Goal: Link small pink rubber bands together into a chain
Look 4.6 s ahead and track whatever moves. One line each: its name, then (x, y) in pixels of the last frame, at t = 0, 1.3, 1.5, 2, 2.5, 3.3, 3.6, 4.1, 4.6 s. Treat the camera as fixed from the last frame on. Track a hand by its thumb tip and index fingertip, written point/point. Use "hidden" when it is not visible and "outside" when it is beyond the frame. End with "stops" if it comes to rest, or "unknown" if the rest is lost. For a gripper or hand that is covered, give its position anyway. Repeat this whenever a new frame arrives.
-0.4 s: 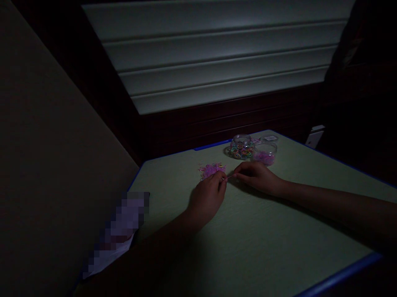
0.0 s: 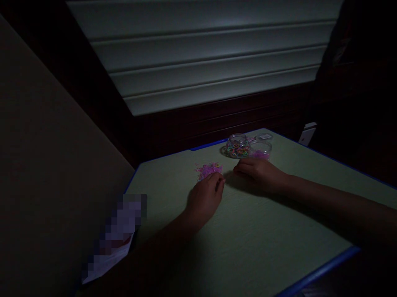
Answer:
small pink rubber band: hidden hidden hidden (223, 166) (221, 167) (227, 173) stops
left hand: (223, 182)/(223, 182) (224, 184)/(225, 184) (223, 184)/(224, 184) (223, 184)/(224, 184) (223, 184)/(224, 185) (223, 182)/(224, 183) (223, 180)/(222, 175) (222, 180)/(225, 175) (223, 179)/(225, 180)
right hand: (239, 174)/(235, 174) (251, 155)/(245, 154) (241, 167)/(236, 167) (225, 167)/(224, 164) (224, 168)/(223, 168) (233, 171)/(231, 173) (233, 172)/(231, 175) stops

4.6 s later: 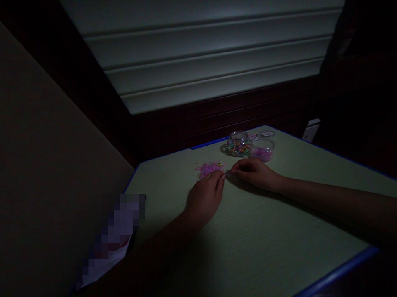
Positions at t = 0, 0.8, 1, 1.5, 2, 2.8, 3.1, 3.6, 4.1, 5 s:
small pink rubber band: (228, 173) (227, 174) (227, 174) (227, 174) (227, 174) (227, 174) (228, 174) (253, 148) (267, 136) hidden
right hand: (235, 173)/(232, 176) (234, 175)/(231, 176) (235, 174)/(232, 176) (235, 175)/(233, 175) (235, 176)/(233, 176) (234, 176)/(233, 177) (235, 175)/(234, 176) (258, 148)/(253, 146) (270, 137)/(268, 136) (234, 176)/(234, 173)

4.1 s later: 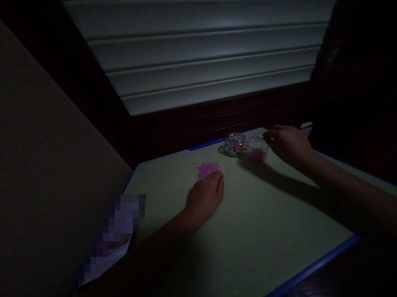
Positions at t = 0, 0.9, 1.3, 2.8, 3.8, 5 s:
right hand: (266, 139)/(263, 138) (232, 176)/(232, 173) (232, 172)/(231, 172) (238, 174)/(236, 176) stops

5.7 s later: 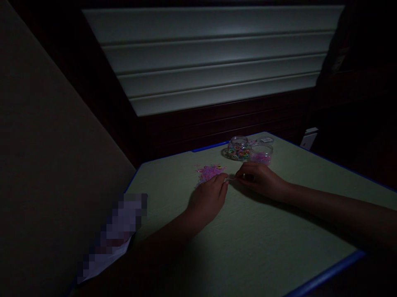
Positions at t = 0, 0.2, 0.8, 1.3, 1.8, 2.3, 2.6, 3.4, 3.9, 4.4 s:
small pink rubber band: (230, 179) (231, 180) (229, 180) (230, 179) (231, 179) (232, 179) (240, 172) (263, 143) hidden hidden
left hand: (227, 184)/(230, 178) (227, 184)/(229, 182) (226, 184)/(227, 184) (225, 184)/(227, 184) (226, 184)/(227, 185) (227, 185)/(228, 185) (226, 184)/(228, 184) (226, 185)/(228, 186) stops
right hand: (240, 181)/(236, 180) (241, 180)/(237, 180) (240, 183)/(234, 179) (239, 181)/(235, 179) (241, 181)/(238, 181) (242, 182)/(239, 181) (246, 174)/(242, 174) (268, 145)/(269, 147) (246, 172)/(242, 172) (229, 168)/(227, 167)

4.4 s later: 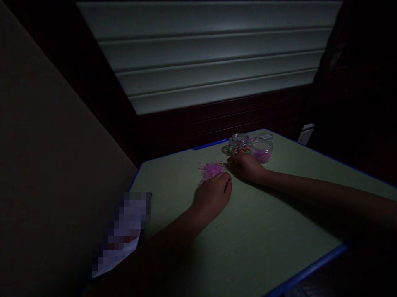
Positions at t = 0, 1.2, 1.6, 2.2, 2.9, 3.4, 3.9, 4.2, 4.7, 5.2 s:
small pink rubber band: (225, 163) (235, 170) (243, 164) (246, 162) (233, 175) stops
left hand: (230, 183)/(231, 184) (230, 182)/(231, 184) (229, 183)/(231, 184) (229, 182)/(231, 183) (231, 180)/(231, 175) (230, 180)/(232, 178) (230, 181)/(231, 181) stops
right hand: (231, 165)/(229, 164) (244, 170)/(240, 171) (248, 167)/(247, 171) (253, 164)/(249, 167) (244, 175)/(241, 177) (244, 177)/(240, 178) (245, 176)/(241, 178) (244, 173)/(240, 175) (241, 179)/(239, 181) (241, 179)/(237, 180)

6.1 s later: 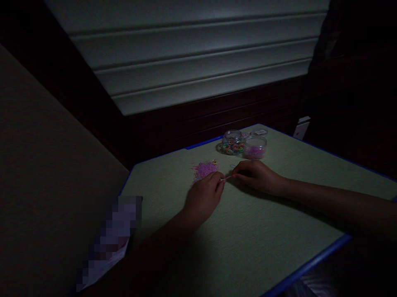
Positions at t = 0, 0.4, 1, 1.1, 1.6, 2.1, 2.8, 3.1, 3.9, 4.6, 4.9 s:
small pink rubber band: (227, 177) (228, 176) (227, 177) (228, 176) (228, 177) (254, 141) (253, 143) hidden hidden hidden hidden
left hand: (223, 182)/(225, 181) (224, 181)/(225, 180) (223, 181)/(224, 181) (223, 182)/(224, 181) (223, 182)/(225, 182) (223, 183)/(224, 184) (223, 183)/(224, 183) (223, 183)/(224, 183) (223, 183)/(224, 184) (224, 180)/(224, 170) (225, 181)/(226, 167)
right hand: (236, 177)/(232, 179) (236, 177)/(232, 179) (235, 178)/(231, 177) (235, 177)/(232, 178) (238, 179)/(236, 178) (258, 144)/(256, 143) (257, 144)/(253, 144) (243, 166)/(238, 165) (238, 167)/(236, 167) (240, 174)/(233, 174) (240, 178)/(232, 176)

